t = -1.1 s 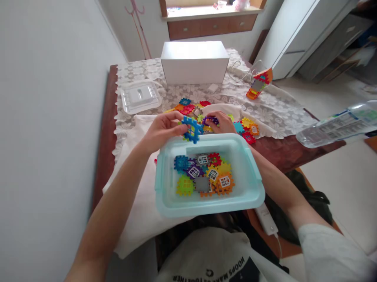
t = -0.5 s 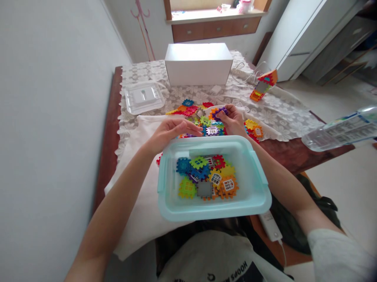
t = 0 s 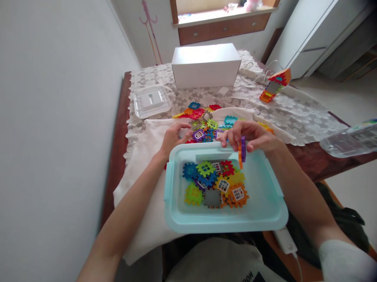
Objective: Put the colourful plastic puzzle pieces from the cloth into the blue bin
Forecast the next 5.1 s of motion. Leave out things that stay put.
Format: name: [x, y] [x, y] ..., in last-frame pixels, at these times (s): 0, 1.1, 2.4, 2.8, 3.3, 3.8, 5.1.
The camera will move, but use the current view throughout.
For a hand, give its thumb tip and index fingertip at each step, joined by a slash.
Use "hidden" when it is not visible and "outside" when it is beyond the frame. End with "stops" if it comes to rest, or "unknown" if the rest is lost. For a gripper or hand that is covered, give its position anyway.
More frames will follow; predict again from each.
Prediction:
purple and orange puzzle pieces: [242, 151] [209, 175] stops
purple window puzzle piece: [199, 136] [193, 131] [188, 133] [188, 134] [183, 126] [189, 130] [209, 197]
purple and green puzzle pieces: [219, 135] [223, 127] [220, 129] [219, 128] [230, 117] [230, 174] [230, 174]
left hand: [192, 132]/[191, 129] [188, 128]/[190, 130] [189, 135]/[191, 123] [190, 134]/[189, 130] [186, 124]/[180, 123] [192, 129]/[185, 128] [198, 142]/[200, 139]
right hand: [247, 146]/[238, 137] [220, 119]/[220, 128] [214, 130]/[211, 128] [215, 129]/[212, 128] [231, 111]/[223, 115] [247, 124]/[219, 137] [209, 139]/[208, 132]

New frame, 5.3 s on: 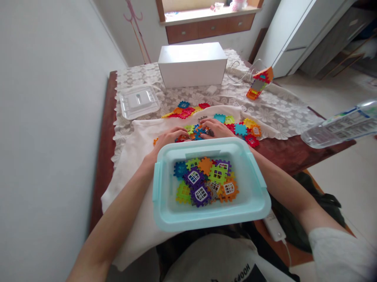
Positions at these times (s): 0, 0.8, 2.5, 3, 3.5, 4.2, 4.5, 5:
blue and orange puzzle pieces: [200, 132] [203, 127] [208, 122] hidden hidden [209, 123] stops
orange puzzle pieces: [180, 139] [178, 138] [174, 129] stops
left hand: [188, 142]/[189, 140] [187, 140]/[183, 138] [179, 129]/[176, 125] [179, 128]/[172, 128] [179, 131]/[176, 129] stops
right hand: [201, 136]/[200, 131] [202, 130]/[196, 124] [204, 123]/[204, 122] unknown

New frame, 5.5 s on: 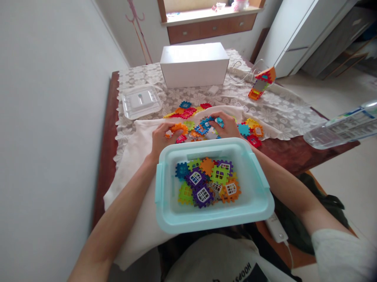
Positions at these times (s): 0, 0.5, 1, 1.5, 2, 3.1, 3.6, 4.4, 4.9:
blue and orange puzzle pieces: [213, 121] [235, 124] [211, 175] stops
orange puzzle pieces: [177, 129] [178, 130] [169, 121] [195, 163] [183, 168] stops
left hand: [181, 131]/[176, 129] [180, 131]/[177, 129] [172, 121]/[169, 122] [197, 156]/[202, 146] [190, 141]/[193, 135] [189, 145]/[194, 137] [184, 132]/[187, 129] [184, 141]/[189, 138] [187, 146]/[188, 143]
right hand: [206, 122]/[208, 120] [232, 117]/[222, 119] [200, 134]/[199, 130] [200, 138]/[197, 132] [204, 133]/[201, 129] [206, 129]/[203, 124] [209, 130]/[205, 123] [209, 130]/[201, 123] [209, 130]/[204, 128]

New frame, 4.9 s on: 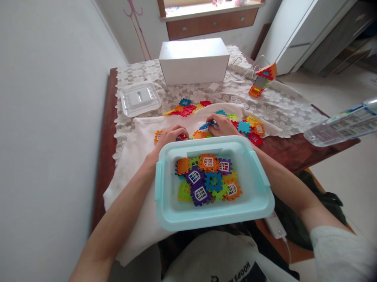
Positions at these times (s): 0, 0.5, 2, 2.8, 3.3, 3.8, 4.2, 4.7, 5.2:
blue window puzzle pieces: [207, 125] [207, 127] [209, 123] [218, 147] [227, 171] stops
red and grey puzzle pieces: [182, 136] [182, 138] [178, 133] [178, 132] [175, 131] [165, 130] [189, 179] stops
left hand: [187, 144]/[188, 141] [190, 145]/[191, 142] [185, 133]/[183, 132] [186, 133]/[183, 131] [183, 130]/[178, 130] [163, 121]/[164, 125] [181, 122]/[181, 125] [187, 137]/[189, 135] [183, 142]/[188, 133]
right hand: [209, 128]/[204, 125] [207, 128]/[203, 125] [203, 122]/[204, 122] unknown

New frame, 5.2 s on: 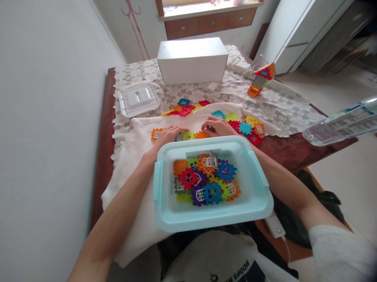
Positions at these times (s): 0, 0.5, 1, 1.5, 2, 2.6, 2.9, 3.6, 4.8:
orange and grey puzzle pieces: [206, 132] [205, 126] [209, 129] [211, 128] [212, 126] [210, 126] [210, 126] [210, 126] [217, 109]
blue and green puzzle pieces: [183, 136] [183, 137] [182, 135] [187, 136] [185, 136] [182, 136] [183, 137] [183, 135] [190, 166]
left hand: [183, 142]/[188, 133] [187, 143]/[190, 136] [188, 137]/[187, 134] [187, 147]/[192, 140] [187, 141]/[188, 138] [186, 142]/[189, 134] [186, 139]/[191, 132] [188, 136]/[187, 133] [179, 125]/[184, 128]
right hand: [204, 130]/[202, 132] [206, 125]/[204, 123] [206, 128]/[207, 128] [209, 128]/[204, 128] [210, 126]/[205, 126] [210, 126]/[203, 124] [210, 127]/[202, 124] [209, 125]/[202, 124] [219, 107]/[222, 107]

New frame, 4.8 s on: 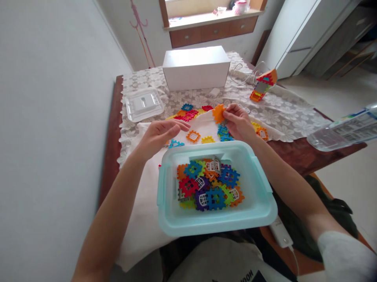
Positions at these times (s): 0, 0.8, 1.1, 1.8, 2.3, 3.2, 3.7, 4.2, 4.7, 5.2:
orange and grey puzzle pieces: [219, 114] [218, 191] stops
heap of colourful puzzle pieces: [230, 133] [237, 131] [226, 128] [214, 126] stops
orange window puzzle piece: hidden [163, 138] [169, 131] [177, 121] [177, 124] stops
red, grey and turquoise puzzle pieces: [176, 145] [175, 145] [184, 140] [188, 137] [189, 137] [192, 136] [192, 137] [191, 138] stops
turquoise and red puzzle pieces: hidden hidden hidden [242, 135] [245, 136] [252, 131] [253, 133] [253, 132] [255, 132] [257, 134]
left hand: [182, 131]/[187, 133] [172, 164]/[176, 146] [180, 149]/[183, 136] [188, 145]/[191, 130] [189, 144]/[195, 131] [192, 150]/[198, 146] [193, 150]/[198, 144] [190, 144]/[195, 134] [191, 144]/[195, 138] [190, 141]/[193, 143]
right hand: [221, 113]/[224, 113] [244, 156]/[243, 133] [234, 144]/[228, 127] [234, 140]/[233, 120] [243, 140]/[240, 130] [251, 135]/[249, 127] [249, 136]/[249, 129] [247, 135]/[249, 129] [249, 134]/[250, 130] [251, 136]/[252, 131]

